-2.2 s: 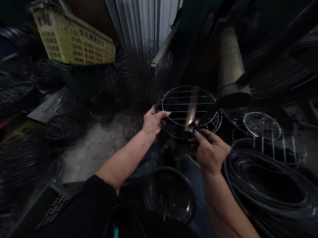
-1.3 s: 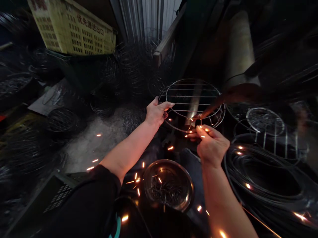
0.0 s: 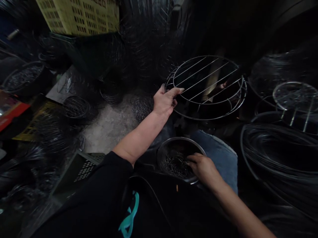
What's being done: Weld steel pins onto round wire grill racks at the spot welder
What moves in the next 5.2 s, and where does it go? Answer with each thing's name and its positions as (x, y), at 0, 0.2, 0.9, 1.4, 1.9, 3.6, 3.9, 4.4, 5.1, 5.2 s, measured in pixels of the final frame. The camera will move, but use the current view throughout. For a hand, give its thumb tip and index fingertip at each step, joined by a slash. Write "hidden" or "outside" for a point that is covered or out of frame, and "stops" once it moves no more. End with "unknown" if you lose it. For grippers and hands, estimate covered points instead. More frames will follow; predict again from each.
round wire grill rack: (206, 87) (207, 89) (205, 88) (208, 82) (210, 76) (212, 79) (211, 78) (204, 82) (212, 81) (212, 83)
short steel pin: hidden (196, 165) (222, 165) (216, 104) (217, 100) hidden hidden hidden hidden hidden
left hand: (183, 88)/(167, 81) (184, 89)/(169, 82) (184, 88)/(173, 81) (187, 85)/(174, 82) (189, 79)/(176, 71) (186, 64)/(176, 70) (187, 68)/(176, 68) (186, 81)/(175, 80) (192, 84)/(178, 83) (192, 85)/(178, 85)
right hand: (191, 162)/(185, 161) (198, 166)/(196, 163) (228, 165)/(221, 165) (217, 102)/(215, 102) (218, 98)/(221, 101) (197, 126)/(195, 125) (179, 153)/(176, 155) (186, 160)/(181, 160) (193, 163)/(189, 162) (194, 159)/(190, 158)

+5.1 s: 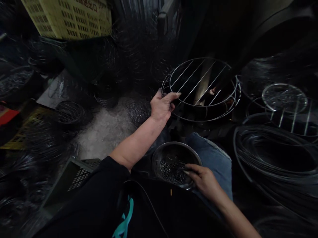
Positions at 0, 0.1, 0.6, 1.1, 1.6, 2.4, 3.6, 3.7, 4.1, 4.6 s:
round wire grill rack: (201, 89) (201, 91) (199, 86) (195, 78) (195, 79) (197, 83) (186, 92) (184, 91) (191, 93) (194, 87)
short steel pin: (184, 169) (187, 166) (209, 110) (204, 101) (206, 101) (204, 104) hidden hidden hidden hidden
short steel pin: hidden hidden hidden hidden hidden hidden hidden hidden (184, 158) (207, 105)
left hand: (182, 92)/(169, 90) (182, 93)/(169, 92) (182, 91)/(168, 89) (176, 85)/(165, 81) (177, 84)/(166, 80) (178, 83)/(169, 78) (162, 87)/(155, 86) (162, 86)/(155, 84) (169, 90)/(162, 84) (171, 84)/(163, 78)
right hand: (187, 171)/(183, 169) (188, 167)/(184, 165) (209, 108)/(211, 108) (205, 99)/(208, 99) (207, 101)/(211, 102) (205, 105)/(210, 104) (174, 169)/(169, 169) (175, 168)/(170, 168) (187, 160)/(182, 157) (207, 104)/(206, 103)

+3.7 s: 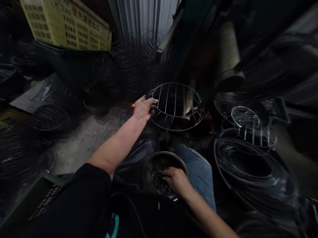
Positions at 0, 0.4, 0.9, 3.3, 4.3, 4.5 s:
round wire grill rack: (175, 106) (181, 108) (183, 103) hidden (187, 105) (186, 106)
short steel pin: hidden (175, 166) (193, 119) hidden hidden hidden
left hand: (158, 101)/(151, 98) (163, 104)/(157, 99) (165, 100)/(158, 94) unknown
right hand: (167, 178)/(161, 178) (178, 168)/(173, 166) (194, 118)/(193, 117) (166, 170)/(162, 170) (166, 176)/(162, 176) (169, 176)/(167, 176)

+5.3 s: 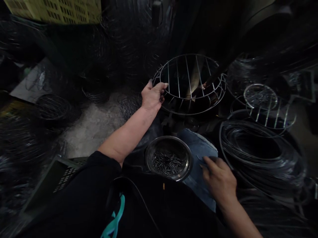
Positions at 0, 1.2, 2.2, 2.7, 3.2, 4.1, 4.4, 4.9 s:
round wire grill rack: (190, 84) (192, 75) (191, 78) (193, 77) (191, 80) (188, 102) (191, 105) (184, 99)
short steel pin: (202, 162) (199, 97) (196, 99) (197, 97) (196, 101) hidden hidden hidden
left hand: (169, 82)/(157, 76) (171, 75)/(162, 70) (170, 73)/(162, 67) (172, 73)/(164, 66) (170, 75)/(163, 68) (163, 100)/(164, 92) (163, 104)/(165, 91) (160, 102)/(158, 81)
right hand: (206, 164)/(202, 161) (198, 96)/(201, 98) (196, 99)/(199, 99) (196, 98)/(199, 99) (195, 101)/(199, 102) (221, 119)/(218, 116) (225, 117)/(222, 114) (227, 123)/(226, 118)

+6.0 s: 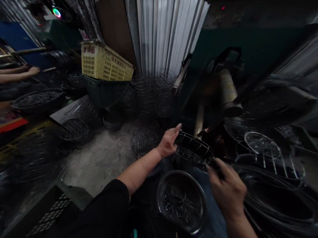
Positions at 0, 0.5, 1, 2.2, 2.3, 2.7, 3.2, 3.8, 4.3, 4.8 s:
round wire grill rack: (194, 148) (184, 153) (180, 156) (186, 151) (188, 148) (189, 142) (190, 144) (191, 145) (186, 144) (178, 141)
left hand: (174, 143)/(180, 124) (201, 166)/(211, 165) (186, 164)/(193, 153) (188, 162)/(178, 147) (189, 157)/(178, 141) (190, 152)/(182, 136) (189, 155)/(185, 141) (186, 146)/(178, 138) (174, 140)/(174, 141) (167, 137)/(174, 143)
right hand: (208, 164)/(209, 158) (224, 164)/(228, 158) (202, 155)/(201, 151) (198, 162)/(200, 158) (203, 162)/(205, 160) (210, 161)/(209, 160) (208, 163)/(207, 162) (212, 156)/(212, 154) (224, 162)/(225, 159) (230, 166)/(230, 164)

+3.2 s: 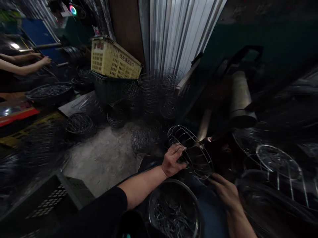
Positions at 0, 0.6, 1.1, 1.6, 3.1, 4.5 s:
round wire grill rack: (190, 151) (191, 152) (186, 150) (178, 146) (200, 144) (202, 149)
left hand: (188, 163)/(185, 147) (184, 153)/(178, 143) (173, 144)/(173, 146) (166, 141)/(173, 148) (195, 145)/(187, 139) (189, 142)/(188, 146)
right hand: (207, 176)/(207, 173) (213, 169)/(214, 166) (227, 177)/(229, 174) (233, 183)/(234, 180) (225, 160)/(227, 159) (217, 148)/(221, 146)

